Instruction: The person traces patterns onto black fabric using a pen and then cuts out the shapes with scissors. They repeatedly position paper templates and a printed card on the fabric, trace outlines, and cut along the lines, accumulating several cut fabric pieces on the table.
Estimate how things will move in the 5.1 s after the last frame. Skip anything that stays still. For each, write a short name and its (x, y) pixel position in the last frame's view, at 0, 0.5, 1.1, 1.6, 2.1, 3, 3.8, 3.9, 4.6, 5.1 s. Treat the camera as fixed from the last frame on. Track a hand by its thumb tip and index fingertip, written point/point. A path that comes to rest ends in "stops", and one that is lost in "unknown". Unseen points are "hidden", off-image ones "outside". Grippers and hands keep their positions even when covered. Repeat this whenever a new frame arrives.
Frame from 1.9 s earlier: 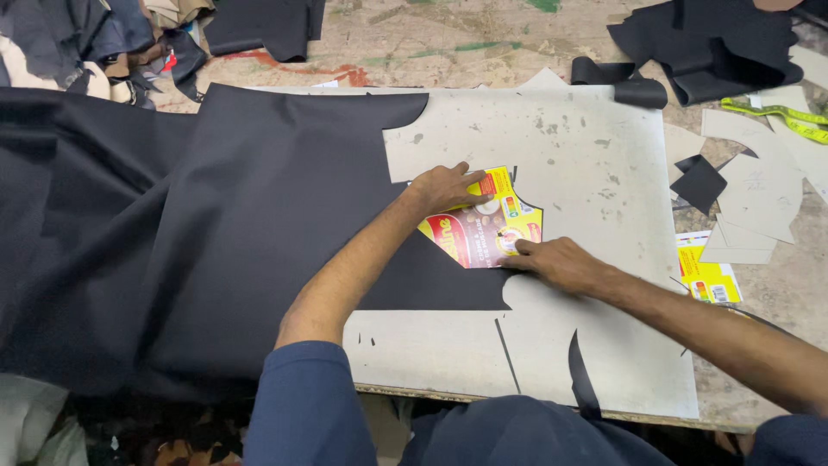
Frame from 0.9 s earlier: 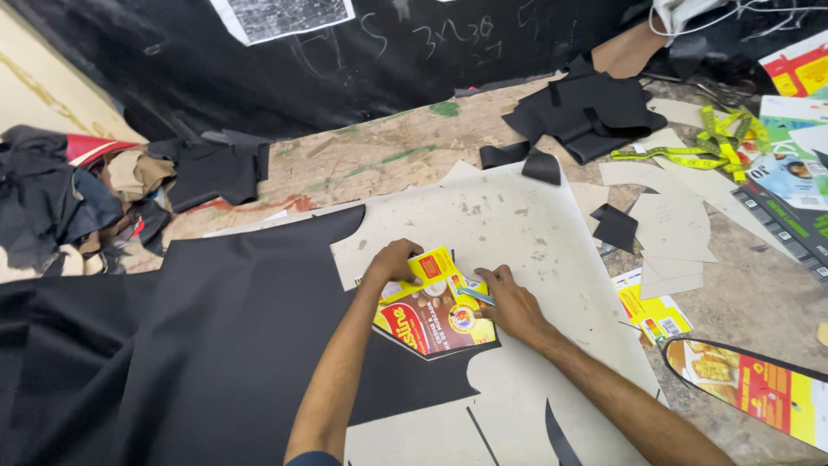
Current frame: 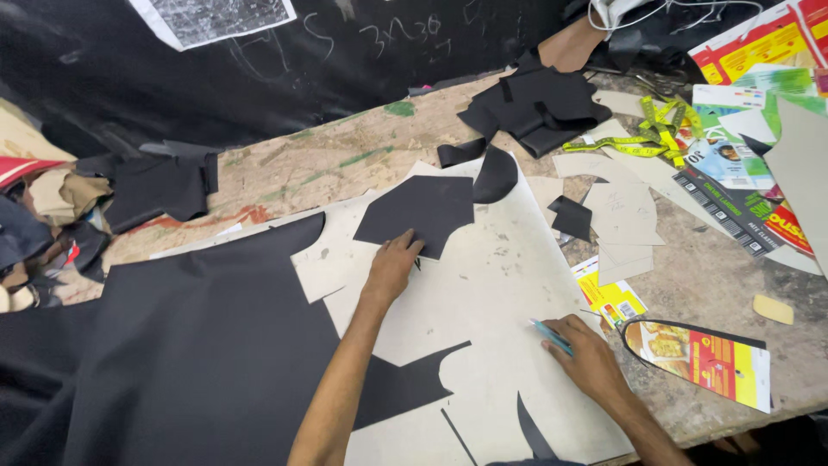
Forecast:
yellow and red printed card template: hidden hidden hidden hidden hidden hidden hidden hidden (435, 242) (505, 209)
teal craft knife: (551, 337) (563, 371) (527, 423) outside outside (396, 426) (472, 213) (477, 200) (473, 190) (557, 184)
left hand: (403, 263)/(419, 240) (266, 397)/(229, 378) (305, 329)/(267, 306) (250, 313)/(233, 306) (274, 373)/(243, 344) (266, 324)/(250, 286) (318, 296)/(317, 272) (346, 262)/(348, 239) (372, 230)/(379, 221) (381, 228)/(385, 225)
right hand: (546, 344)/(546, 323) (565, 377)/(563, 356) (526, 430)/(520, 411) outside/(478, 461) (444, 456)/(406, 443) (401, 430)/(385, 399) (468, 226)/(474, 214) (475, 214)/(479, 200) (461, 200)/(473, 190) (543, 194)/(560, 184)

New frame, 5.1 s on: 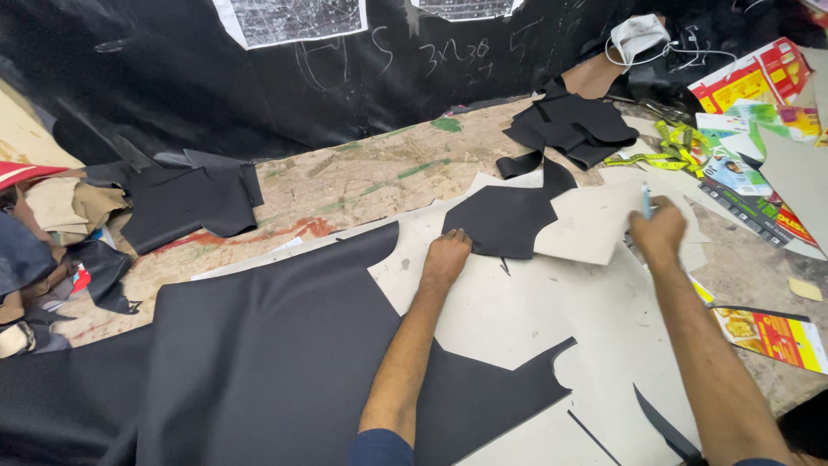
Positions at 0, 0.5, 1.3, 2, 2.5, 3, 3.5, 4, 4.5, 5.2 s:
yellow and red printed card template: (589, 225) (546, 231) (437, 400) (443, 402) (439, 399) (441, 400) (441, 403) (445, 402) (447, 403) (435, 396)
teal craft knife: (646, 202) (612, 325) (521, 424) (522, 418) (516, 415) (519, 414) (520, 414) (519, 417) (517, 415) (518, 409)
left hand: (460, 245)/(462, 242) (548, 316)/(526, 261) (420, 465)/(415, 446) (385, 403)/(388, 359) (392, 415)/(381, 360) (393, 416)/(382, 360) (392, 415)/(382, 360) (391, 410)/(391, 362) (391, 407)/(390, 360) (390, 385)/(391, 365)
right hand: (632, 211)/(646, 202) (582, 307)/(584, 282) (513, 434)/(510, 406) (513, 423)/(509, 402) (506, 422)/(503, 400) (506, 422)/(506, 401) (508, 423)/(507, 403) (507, 421)/(507, 401) (508, 421)/(507, 401) (514, 416)/(514, 393)

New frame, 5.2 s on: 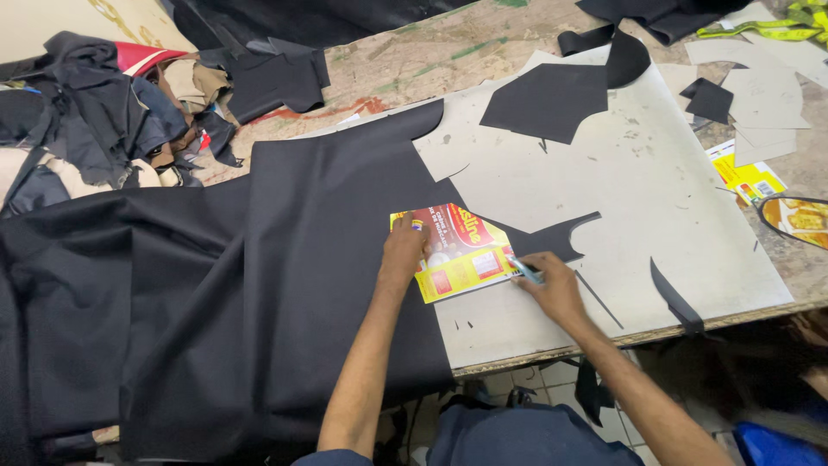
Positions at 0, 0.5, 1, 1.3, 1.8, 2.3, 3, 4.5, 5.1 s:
teal craft knife: (525, 271) (444, 218) (426, 206) (436, 205) (470, 208) (519, 235) (506, 232) hidden hidden
notched black fabric offcut: hidden hidden hidden hidden hidden hidden (556, 239) (571, 242) (599, 284)
left hand: (421, 245)/(423, 230) (465, 269)/(457, 233) (463, 268)/(450, 235) (463, 270)/(454, 235) (462, 271)/(464, 227) (454, 268)/(463, 225) (463, 274)/(492, 235) (468, 270)/(495, 233) (444, 263)/(477, 237)
right hand: (520, 275)/(525, 259) (457, 228)/(444, 214) (415, 219)/(403, 209) (422, 223)/(413, 212) (477, 214)/(467, 200) (536, 256)/(521, 232) (511, 250)/(511, 233) (515, 242)/(501, 222) (584, 265)/(571, 260)

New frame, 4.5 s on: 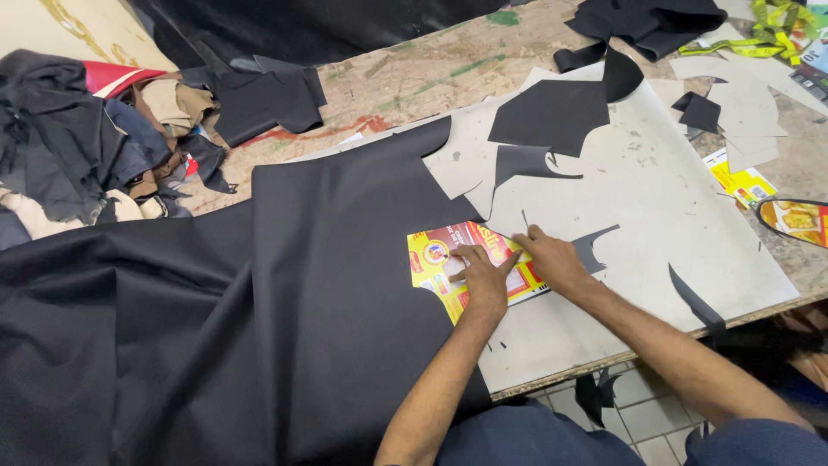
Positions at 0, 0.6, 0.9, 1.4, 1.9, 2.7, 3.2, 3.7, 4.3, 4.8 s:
teal craft knife: hidden hidden hidden hidden (470, 288) (411, 270) (413, 297) (437, 311) (466, 327) (591, 257)
notched black fabric offcut: (587, 252) (618, 295) (617, 285) stops
left hand: (488, 287)/(513, 247) (461, 281)/(494, 252) (450, 297)/(482, 249) (442, 305)/(481, 250) (426, 241)/(446, 227) (419, 245)/(442, 234) (417, 242)/(441, 230) (423, 236)/(436, 230) (442, 226)/(444, 221) (436, 263)/(431, 211)
right hand: (534, 255)/(518, 236) (609, 277)/(594, 272) (491, 317)/(473, 312) (481, 325)/(460, 318) (470, 296)/(465, 281) (402, 274)/(403, 262) (408, 307)/(406, 293) (431, 291)/(422, 281) (464, 346)/(459, 326) (541, 257)/(541, 239)

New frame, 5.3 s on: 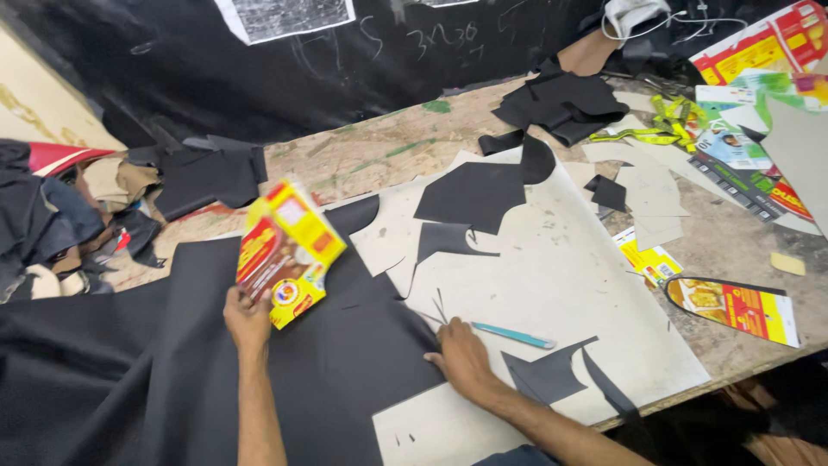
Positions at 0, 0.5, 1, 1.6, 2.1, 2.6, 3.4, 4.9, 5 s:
yellow and red printed card template: (287, 252) (288, 264) (289, 269) (291, 265) (279, 265) (267, 265) (274, 256) (735, 231) (770, 225)
black polygonal fabric panel: (472, 194) (472, 194) (472, 194) (477, 194) (393, 128) (136, 95) (208, 174) stops
black polygonal fabric panel: (382, 352) (455, 233) (566, 98) stops
left hand: (273, 293)/(258, 288) (284, 303)/(264, 302) (289, 309)/(268, 309) (288, 305)/(268, 303) (284, 301)/(266, 301) (288, 299)/(270, 297) (292, 293)/(276, 290) (654, 273)/(637, 253) (679, 285)/(666, 261)
right hand: (430, 359)/(444, 342) (510, 196)/(490, 177) (601, 107)/(630, 88) (514, 193)/(534, 190) (407, 143)/(392, 91) (169, 89)/(160, 53) (365, 302)/(350, 279) (710, 278)/(712, 260) (761, 265)/(772, 250)

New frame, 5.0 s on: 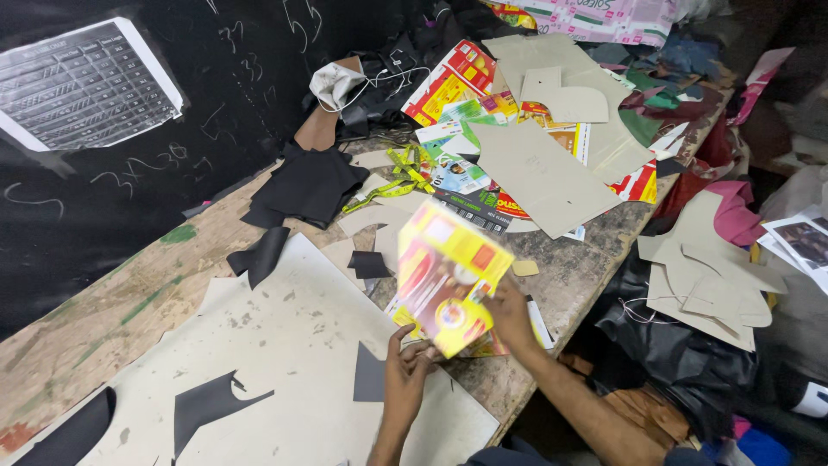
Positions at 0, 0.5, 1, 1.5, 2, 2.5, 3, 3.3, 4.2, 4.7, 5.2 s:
yellow and red printed card template: (449, 276) (526, 148) (526, 148) (526, 148) hidden hidden hidden hidden hidden hidden hidden
teal craft knife: outside outside outside outside outside outside outside (376, 361) (333, 441) (333, 441) hidden
large black fabric sheet: (71, 436) (71, 436) (71, 436) (71, 436) (71, 436) (71, 436) (71, 436) (71, 436) outside outside outside
black fabric offcut with thin tails: (207, 403) (214, 395) (249, 392) (359, 408) (345, 413) outside hidden hidden hidden hidden hidden
notched black fabric offcut: (370, 374) (370, 374) (370, 374) (370, 374) (370, 374) (370, 374) (370, 374) (392, 355) (376, 382) (376, 382) hidden
left hand: (424, 351)/(408, 330) (252, 373)/(214, 361) (253, 374)/(247, 372) (379, 403)/(353, 367) (352, 398)/(353, 381) outside outside outside outside outside outside
right hand: (480, 291)/(483, 273) (483, 311)/(468, 301) (439, 455)/(424, 443) (444, 419)/(435, 396) (395, 412)/(378, 398) (380, 409)/(360, 407) (335, 455)/(315, 446) (405, 374)/(400, 363) outside outside (286, 457)/(290, 430)

